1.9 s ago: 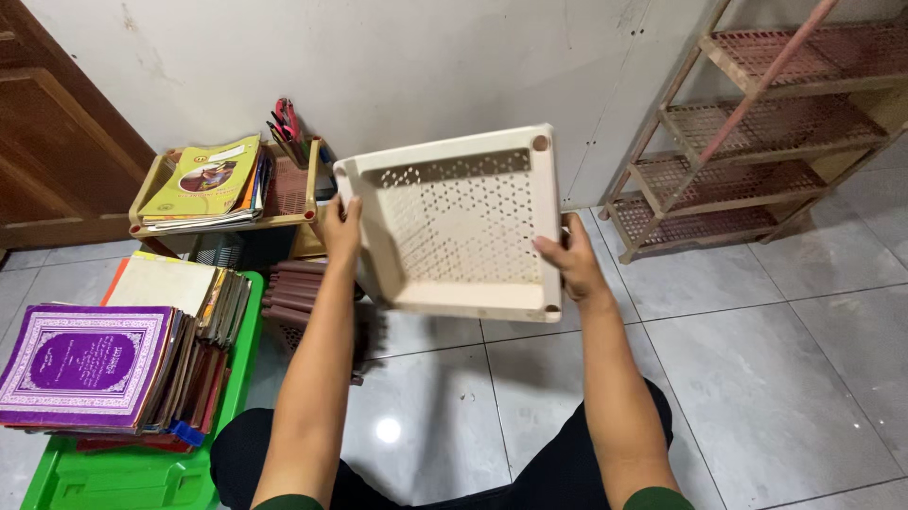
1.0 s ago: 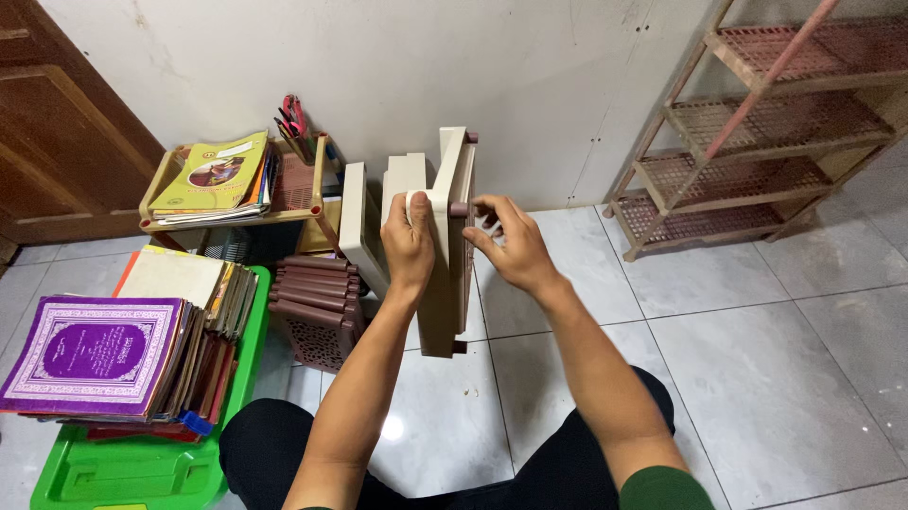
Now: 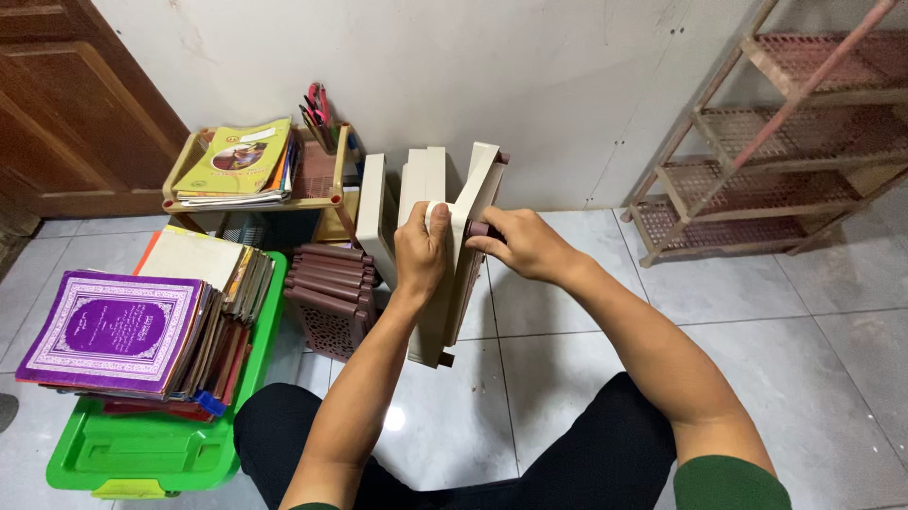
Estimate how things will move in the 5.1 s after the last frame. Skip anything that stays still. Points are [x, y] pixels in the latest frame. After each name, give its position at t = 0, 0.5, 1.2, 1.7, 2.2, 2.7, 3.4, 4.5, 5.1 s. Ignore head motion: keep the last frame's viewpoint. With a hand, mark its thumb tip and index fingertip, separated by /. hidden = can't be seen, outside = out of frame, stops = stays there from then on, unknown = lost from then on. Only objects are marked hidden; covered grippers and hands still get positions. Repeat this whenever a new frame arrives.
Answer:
cream perforated plastic tray: [458, 258] [458, 259] [458, 261] [454, 261] [442, 251] [441, 226] [446, 185] [456, 171] [460, 172]
short maroon plastic peg: [478, 229] [478, 235] [481, 236] [494, 240] [505, 319] hidden hidden hidden hidden
short maroon plastic peg: [445, 360] [445, 361] [448, 362] [449, 362] [461, 340] [469, 318] [471, 233] [468, 202] [468, 203]
short maroon plastic peg: [502, 157] [502, 159] [504, 163] [494, 162] [472, 178] hidden hidden hidden hidden
left hand: [443, 205]/[443, 211] [447, 210]/[447, 217] [446, 211]/[447, 218] [429, 203]/[432, 216] [410, 142]/[420, 178] [408, 119]/[419, 156] [454, 207]/[435, 197] [443, 175]/[444, 176] [441, 175]/[442, 173]
right hand: [469, 243]/[483, 232] [474, 241]/[482, 230] [476, 246]/[486, 234] [495, 255]/[506, 238] [514, 302]/[512, 299] [460, 312]/[466, 309] [471, 218]/[470, 224] [467, 189]/[466, 202] [470, 201]/[472, 198]

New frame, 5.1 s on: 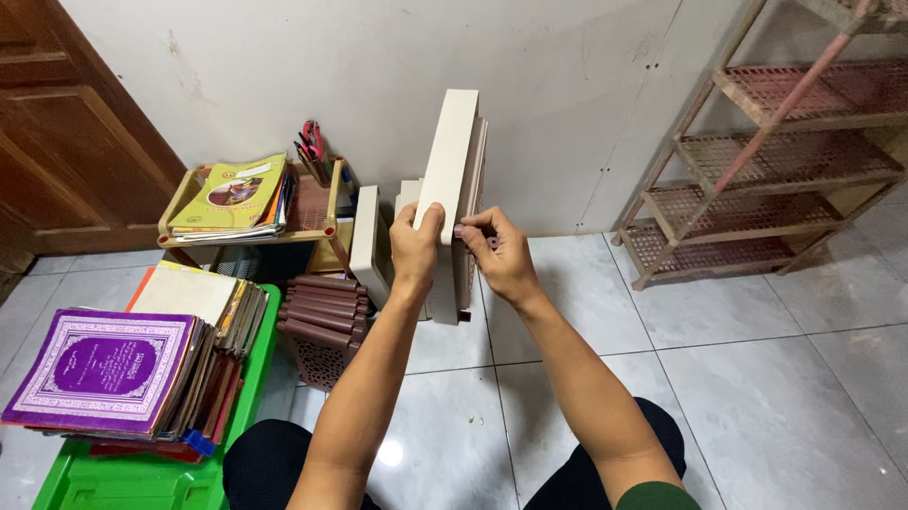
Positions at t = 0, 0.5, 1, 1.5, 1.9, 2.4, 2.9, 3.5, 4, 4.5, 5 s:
cream perforated plastic tray: [454, 203] [459, 211] [453, 226] [451, 224] [448, 231] [474, 224] [473, 243] [475, 251] [468, 279] [468, 286] [471, 325]
short maroon plastic peg: hidden hidden [516, 270] [500, 313] hidden hidden hidden hidden [496, 295] hidden hidden
short maroon plastic peg: [461, 232] [461, 234] [521, 255] [506, 319] hidden hidden hidden hidden [505, 304] hidden hidden
short maroon plastic peg: hidden hidden hidden hidden hidden [473, 337] [472, 347] [470, 357] [482, 379] [481, 370] [483, 404]
short maroon plastic peg: [464, 316] [469, 326] [467, 344] [474, 337] [474, 341] [477, 339] [480, 338] [482, 330] [473, 326] [475, 341] [481, 322]
left hand: [436, 206]/[437, 204] [434, 206]/[440, 207] [424, 184]/[436, 191] [412, 120]/[433, 146] [424, 118]/[443, 139] [460, 257]/[458, 242] [459, 287]/[457, 286] [464, 293]/[460, 287] [455, 292]/[457, 295] [456, 316]/[459, 313] [462, 295]/[469, 304]
right hand: [463, 230]/[465, 227] [461, 249]/[466, 240] [523, 233]/[521, 246] [483, 286]/[482, 295] [454, 309]/[462, 313] [462, 288]/[463, 293] [468, 285]/[469, 292] [472, 277]/[472, 286] [497, 266]/[489, 276] [471, 316]/[469, 315] [484, 317]/[483, 323]

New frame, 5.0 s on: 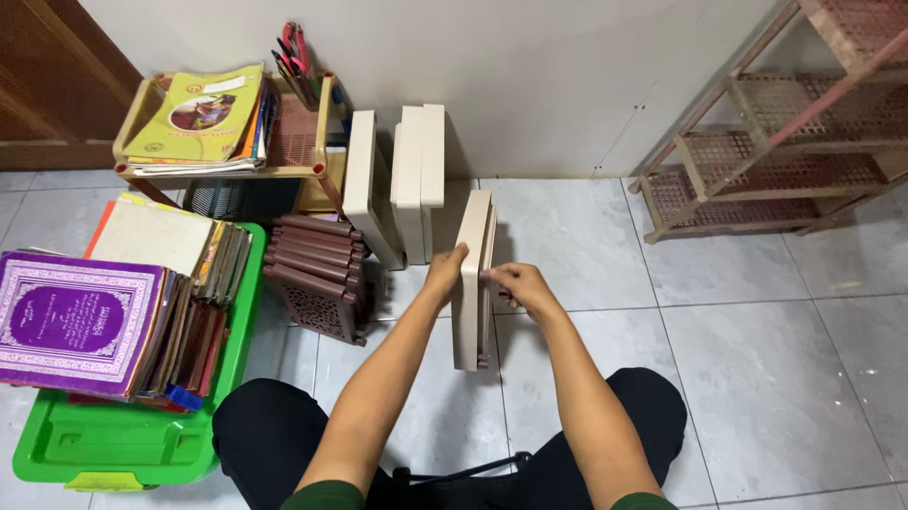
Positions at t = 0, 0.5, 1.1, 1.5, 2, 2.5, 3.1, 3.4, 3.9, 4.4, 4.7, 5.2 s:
cream perforated plastic tray: [474, 278] [463, 286] [469, 247] [461, 236] [465, 233] [466, 232] [467, 228] [468, 222] [469, 204] [468, 220] stops
short maroon plastic peg: hidden hidden hidden hidden hidden hidden hidden hidden [443, 254] [406, 294] [406, 315] [409, 309]
short maroon plastic peg: hidden hidden hidden hidden hidden hidden hidden hidden [451, 230] [407, 283] [406, 304] [409, 295]
short maroon plastic peg: [482, 361] [473, 347] [480, 297] [478, 283] [482, 276] [489, 269] [492, 263] [493, 261] stops
short maroon plastic peg: [485, 275] [486, 228] [482, 184] [470, 174] [478, 172] [476, 169] [474, 165] stops
left hand: [465, 243]/[471, 250] [454, 199]/[469, 221] [459, 262]/[458, 254] [456, 261]/[449, 250] [465, 262]/[456, 252] [469, 256]/[462, 248] [473, 257]/[460, 247] [472, 259]/[451, 248] [467, 271]/[453, 254] [394, 295]/[404, 290] [407, 315]/[405, 312] [413, 314]/[410, 310]
right hand: [491, 273]/[488, 278] [468, 297]/[478, 296] [463, 243]/[470, 247] [457, 230]/[466, 237] [463, 226]/[469, 230] [469, 231]/[472, 230] [479, 228]/[483, 230] [490, 216]/[494, 224] [438, 227]/[440, 231] [415, 277]/[410, 281] [413, 310]/[405, 303] [417, 318]/[417, 312]

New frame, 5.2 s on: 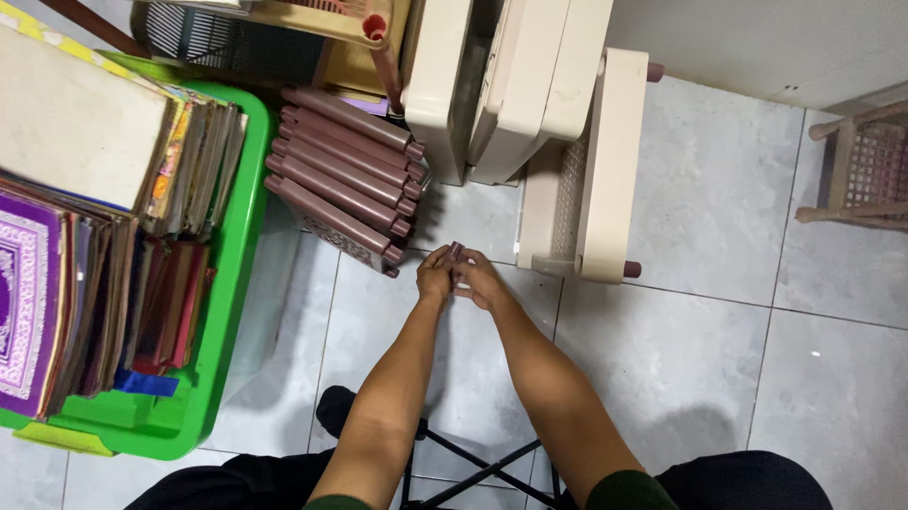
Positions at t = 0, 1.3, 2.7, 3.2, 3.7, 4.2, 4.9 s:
cream perforated plastic tray: [592, 170] [592, 170] [592, 170] [595, 185] [621, 256] [684, 249] [656, 270]
short maroon plastic peg: [451, 256] [452, 235] [456, 244] stops
short maroon plastic peg: [458, 251] [465, 226] [469, 243] stops
short maroon plastic peg: [631, 269] [631, 269] [631, 269] [635, 275] [700, 329] [803, 448] [763, 440]
short maroon plastic peg: [654, 71] [654, 71] [654, 71] [667, 84] [753, 139] outside [858, 155]
left hand: [452, 256]/[449, 246] [454, 249]/[445, 235] [488, 248]/[482, 239] [594, 227]/[570, 231] [623, 213]/[599, 228] [681, 232]/[645, 242] [674, 241]/[633, 246]
right hand: [457, 265]/[458, 253] [459, 270]/[459, 231] [551, 300]/[546, 307] [612, 240]/[602, 233] [659, 260]/[644, 261] [722, 305]/[705, 311] [689, 333]/[688, 321]

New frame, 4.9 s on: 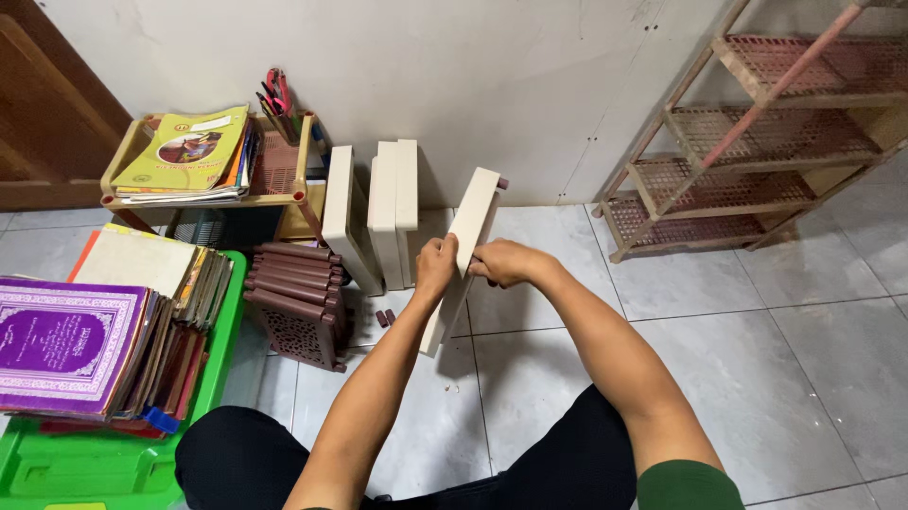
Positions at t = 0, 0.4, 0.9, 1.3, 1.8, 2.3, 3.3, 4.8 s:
cream perforated plastic tray: [464, 258] [455, 254] [464, 266] [455, 261] [454, 260] [461, 262] [460, 260] [448, 307]
short maroon plastic peg: [472, 265] [471, 262] [481, 274] [471, 269] [470, 260] [469, 260] [492, 252] hidden
short maroon plastic peg: [502, 183] [487, 177] [508, 197] [493, 187] [492, 181] [501, 180] [499, 185] [475, 236]
left hand: [452, 233]/[450, 251] [447, 232]/[444, 250] [460, 243]/[454, 259] [448, 237]/[443, 258] [444, 235]/[441, 256] [440, 231]/[443, 252] [436, 243]/[441, 259] [450, 214]/[452, 244]
right hand: [474, 269]/[478, 269] [468, 272]/[476, 261] [482, 279]/[483, 279] [468, 269]/[476, 268] [467, 260]/[469, 262] [461, 267]/[468, 254] [493, 253]/[492, 245] [476, 227]/[475, 241]

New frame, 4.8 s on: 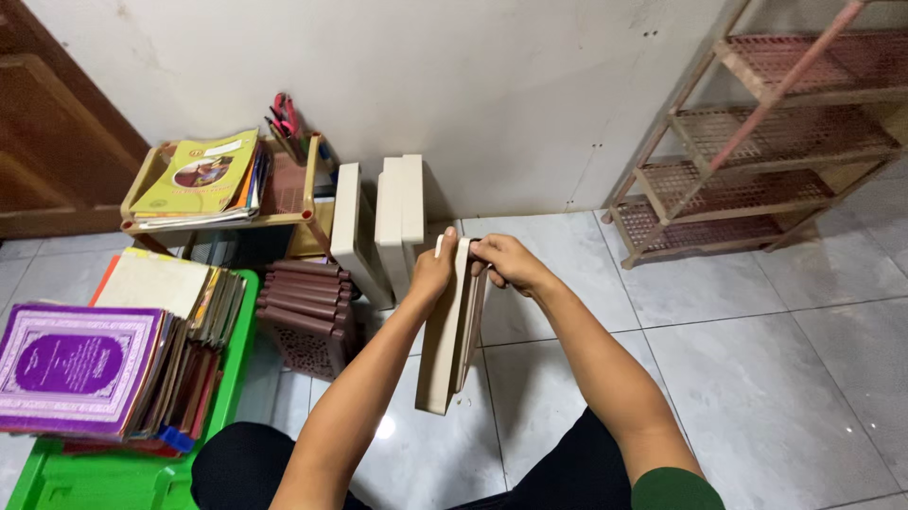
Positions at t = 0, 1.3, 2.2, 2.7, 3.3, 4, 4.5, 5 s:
cream perforated plastic tray: [451, 323] [457, 330] [458, 331] [454, 330] [466, 323] [464, 326] [461, 350] [459, 330]
short maroon plastic peg: hidden hidden hidden hidden [499, 274] [504, 290] [504, 288] [481, 325]
short maroon plastic peg: [475, 252] [476, 258] [476, 264] [476, 270] [476, 269] [491, 263] [491, 277] [477, 311]
left hand: [449, 231]/[453, 260] [450, 242]/[453, 269] [447, 243]/[456, 270] [449, 252]/[453, 266] [458, 258]/[456, 265] [451, 268]/[458, 277] [463, 293]/[464, 309] [457, 290]/[459, 274]
right hand: [476, 243]/[476, 257] [472, 255]/[476, 266] [470, 272]/[475, 257] [466, 277]/[467, 265] [477, 269]/[481, 268] [503, 261]/[494, 254] [508, 264]/[495, 267] [478, 298]/[471, 299]

